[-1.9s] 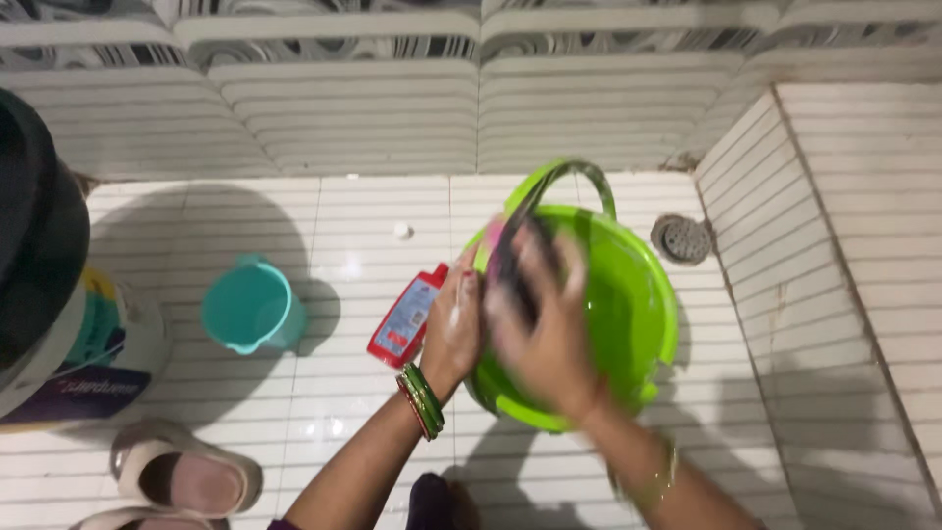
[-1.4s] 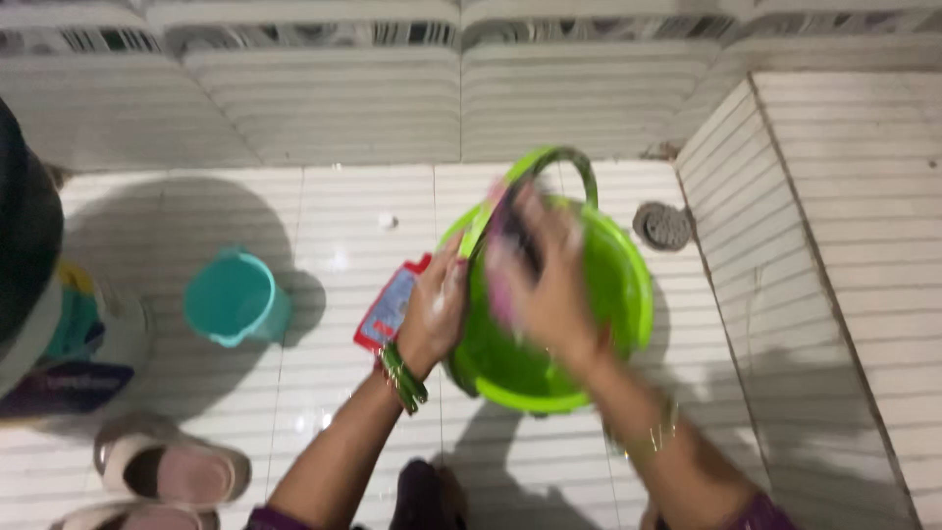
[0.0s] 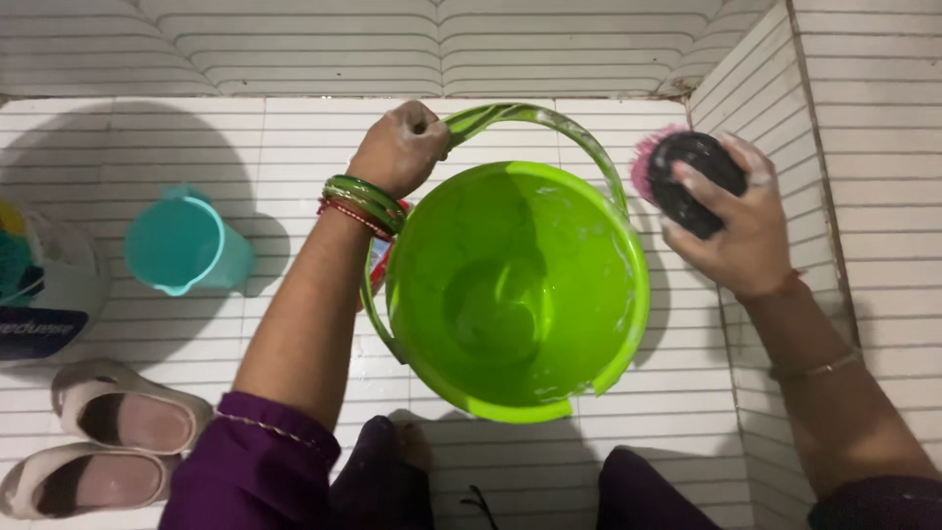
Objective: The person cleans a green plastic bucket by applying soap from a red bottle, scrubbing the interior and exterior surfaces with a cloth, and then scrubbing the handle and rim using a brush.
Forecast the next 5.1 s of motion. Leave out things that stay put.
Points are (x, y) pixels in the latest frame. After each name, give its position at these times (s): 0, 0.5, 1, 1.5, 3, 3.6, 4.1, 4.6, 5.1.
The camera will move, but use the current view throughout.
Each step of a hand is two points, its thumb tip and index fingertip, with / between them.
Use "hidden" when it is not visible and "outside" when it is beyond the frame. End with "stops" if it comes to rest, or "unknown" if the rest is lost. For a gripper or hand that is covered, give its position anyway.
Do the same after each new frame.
green plastic bucket: (515, 291) (526, 297) (530, 303) (529, 310) (538, 301) (520, 329) (521, 336) (527, 331) (515, 342)
black scrub brush with pink bristles: (689, 180) (707, 147) (709, 135) (673, 173) (678, 207) (653, 209) (672, 248) (704, 267) (628, 218)
left hand: (445, 131)/(434, 142) (488, 134)/(478, 132) (496, 156)/(501, 136) (532, 177)/(504, 142) (542, 196)/(523, 154) (512, 203)/(494, 172) (512, 220)/(497, 184) (510, 215)/(487, 190) (506, 223)/(490, 193)
right hand: (669, 226)/(679, 173) (671, 194)/(694, 140) (672, 184)/(695, 131) (647, 223)/(646, 180) (645, 252)/(659, 204) (625, 262)/(646, 205) (628, 279)/(651, 225) (646, 302)/(670, 248) (614, 278)/(627, 226)

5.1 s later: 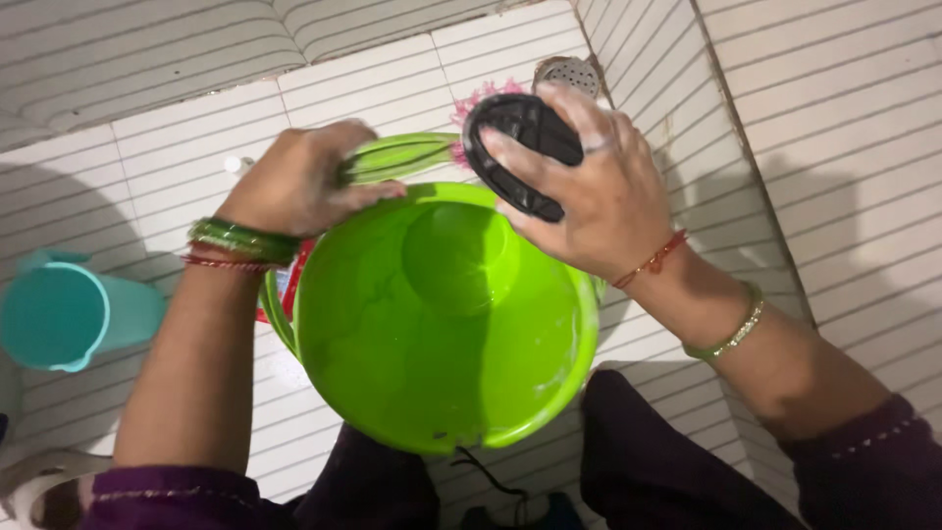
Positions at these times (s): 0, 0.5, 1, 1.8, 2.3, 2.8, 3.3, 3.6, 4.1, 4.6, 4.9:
green plastic bucket: (447, 314) (453, 321) (441, 302) (448, 290) (452, 302) (448, 313) (458, 304) (444, 294) (459, 283) (451, 280) (454, 290)
black scrub brush with pink bristles: (520, 152) (604, 210) (660, 197) (588, 162) (598, 169) (551, 165) (582, 169) (603, 188) (603, 175) (615, 178) (572, 156)
left hand: (396, 195)/(374, 165) (390, 201)/(368, 167) (357, 186)/(331, 165) (383, 181)/(352, 153) (416, 198)/(390, 170) (417, 201)/(395, 177) (404, 197)/(383, 170) (384, 188)/(366, 166) (391, 179)/(368, 154) (362, 178)/(342, 162) (370, 182)/(345, 156)
right hand: (528, 218)/(518, 161) (575, 254)/(568, 210) (630, 242)/(667, 174) (562, 206)/(551, 149) (569, 213)/(560, 162) (542, 221)/(532, 169) (554, 217)/(546, 160) (567, 230)/(564, 171) (562, 208)/(568, 151) (574, 220)/(592, 157) (546, 200)/(539, 156)

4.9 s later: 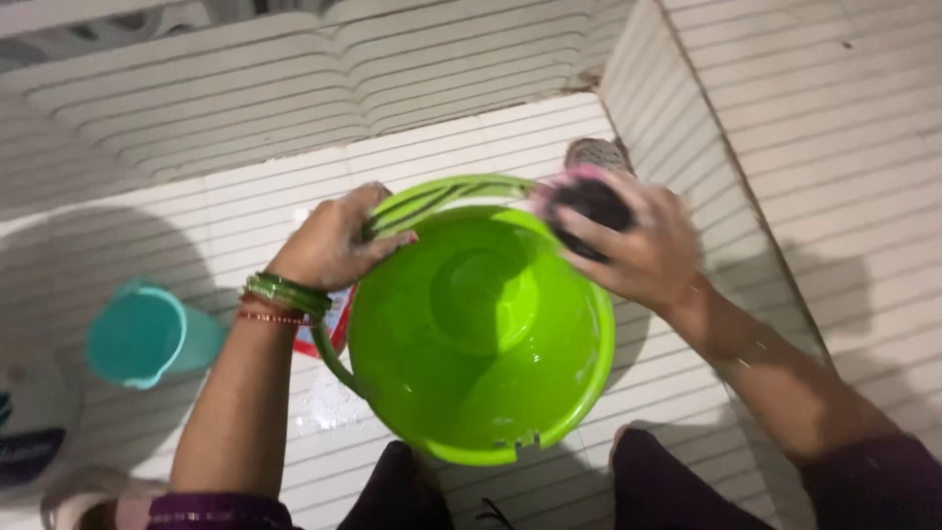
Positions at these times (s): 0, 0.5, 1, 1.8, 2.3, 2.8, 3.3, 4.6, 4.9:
green plastic bucket: (480, 333) (487, 332) (497, 328) (471, 306) (467, 307) (465, 312) (458, 305) (468, 316) (467, 317)
black scrub brush with pink bristles: (587, 215) (559, 217) (517, 211) (553, 198) (539, 193) (530, 180) (590, 204) (580, 213) (563, 185)
left hand: (409, 234)/(388, 212) (429, 240)/(416, 215) (436, 241)/(432, 206) (410, 229)/(390, 188) (400, 232)/(378, 197) (389, 237)/(372, 203) (377, 225)/(354, 199) (360, 199)/(350, 218) (356, 201)/(349, 222)
right hand: (564, 253)/(559, 215) (548, 250)/(539, 210) (548, 253)/(531, 210) (559, 228)/(549, 173) (543, 233)/(538, 182) (526, 227)/(519, 180) (561, 234)/(559, 186) (564, 236)/(560, 185) (559, 221)/(555, 176)

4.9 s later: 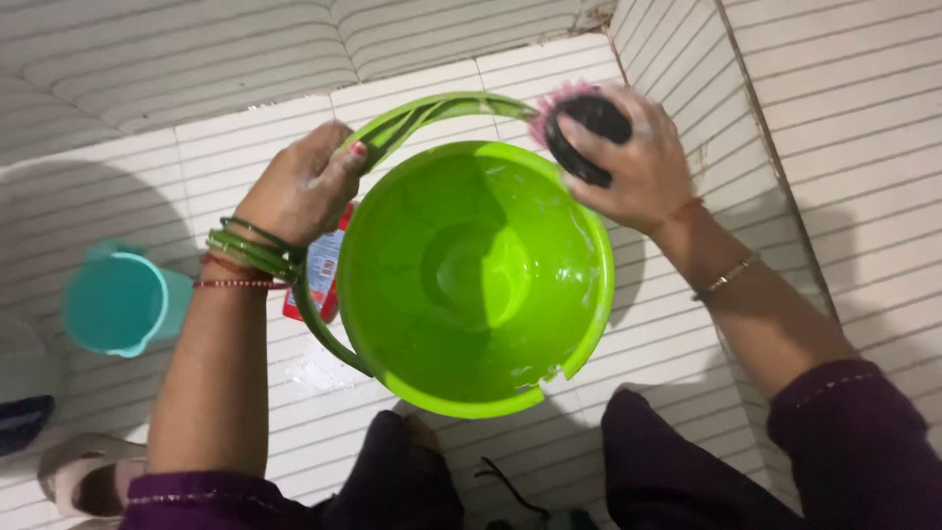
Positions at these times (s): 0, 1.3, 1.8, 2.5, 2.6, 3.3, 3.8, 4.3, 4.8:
green plastic bucket: (475, 280) (538, 209) (537, 238) (529, 154) (540, 154) (532, 12) (492, 14) (423, 54) outside
black scrub brush with pink bristles: (584, 135) (687, 257) (655, 277) (607, 309) stops
grey-green scrubbing cloth: hidden (515, 372) (553, 343) (613, 297) (632, 265) hidden hidden (467, 222) (447, 221)
left hand: (361, 153)/(354, 176) (344, 145)/(352, 175) (368, 161)/(378, 178) (385, 152)/(412, 160) (412, 129)/(434, 146) (456, 100)/(452, 86) (381, 145)/(384, 130) (336, 162)/(357, 153) (334, 184)/(330, 160)
right hand: (575, 183)/(573, 133) (753, 218)/(719, 212) (588, 358)/(589, 341) (652, 297)/(644, 265) (679, 265)/(678, 242) (488, 284)/(475, 211) (459, 280)/(446, 233) (466, 230)/(437, 210) (464, 246)/(451, 213)

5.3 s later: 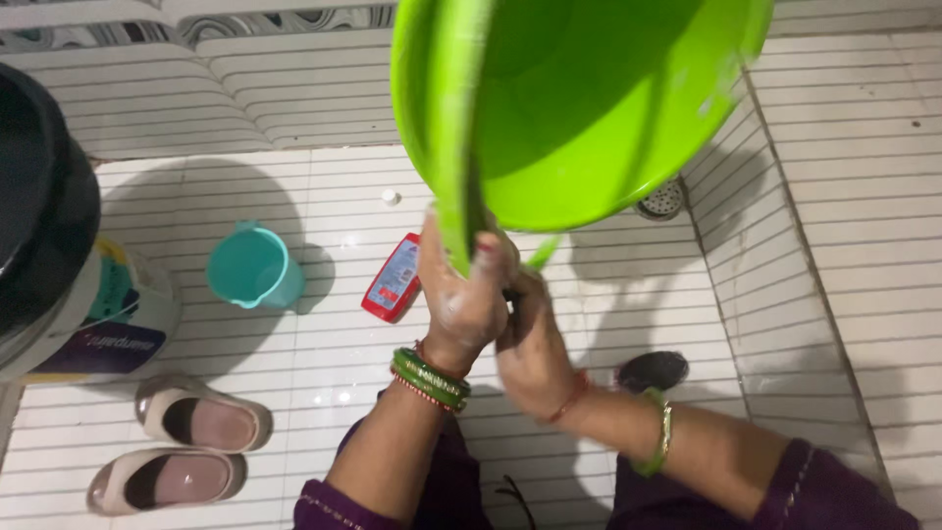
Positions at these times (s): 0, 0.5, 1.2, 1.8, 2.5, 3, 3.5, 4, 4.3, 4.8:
green plastic bucket: (574, 96) (495, 224) (524, 130) (491, 158) (474, 181) (451, 165) (429, 153) (510, 206) (519, 226) (500, 228)
grey-green scrubbing cloth: (559, 286) (575, 300) (548, 233) hidden hidden hidden (563, 256) (557, 300) (547, 327) (532, 330)
left hand: (491, 236)/(485, 207) (382, 170)/(398, 190) (499, 214)/(498, 228) (538, 268)/(529, 276) (528, 288)/(518, 277) (483, 262)/(481, 264) (433, 221)/(443, 237) (488, 242)/(498, 259) (446, 252)/(470, 260) (390, 256)/(416, 274)
right hand: (504, 309)/(507, 280) (586, 310)/(573, 301) (551, 250)/(541, 227) (539, 269)/(529, 247) (542, 266)/(533, 242) (517, 287)/(511, 263) (560, 265)/(561, 250) (567, 315)/(563, 300) (558, 354)/(550, 330) (541, 344)/(530, 329)

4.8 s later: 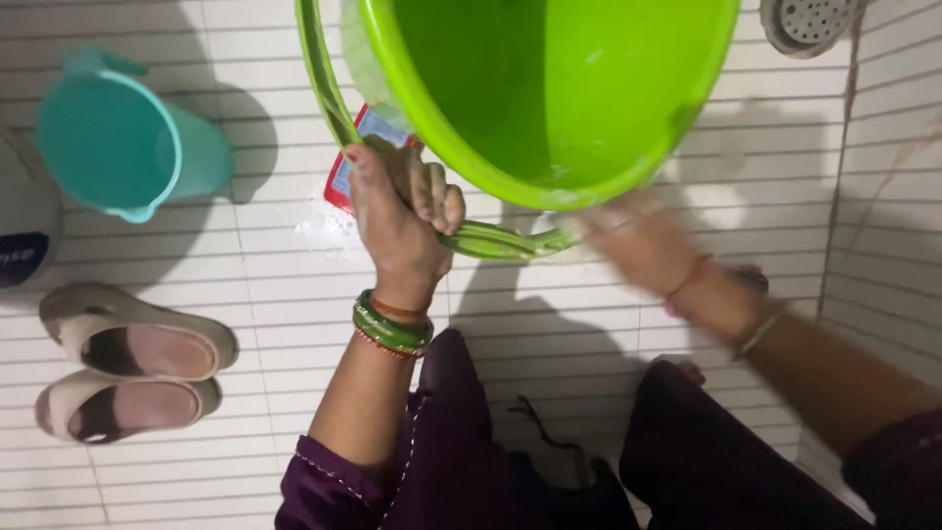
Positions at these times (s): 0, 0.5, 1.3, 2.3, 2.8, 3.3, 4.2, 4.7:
green plastic bucket: (542, 81) (475, 79) (510, 95) (678, 149) (687, 153) (694, 140) (686, 156) (694, 218)
grey-green scrubbing cloth: (574, 225) (528, 239) (584, 224) outside (559, 191) (673, 103) (699, 149) (533, 254)
left hand: (345, 152)/(397, 170) (457, 208)/(471, 196) (397, 97)/(440, 118) (556, 103)/(540, 69) (576, 232)/(553, 108) (515, 191)/(524, 158) (517, 203)/(524, 166) (730, 178)/(682, 63)
right hand: (583, 231)/(569, 210) (522, 277)/(514, 245) (611, 235)/(586, 209) outside (563, 215)/(542, 173) (676, 146)/(678, 111) (692, 183)/(700, 159) (505, 250)/(521, 215)

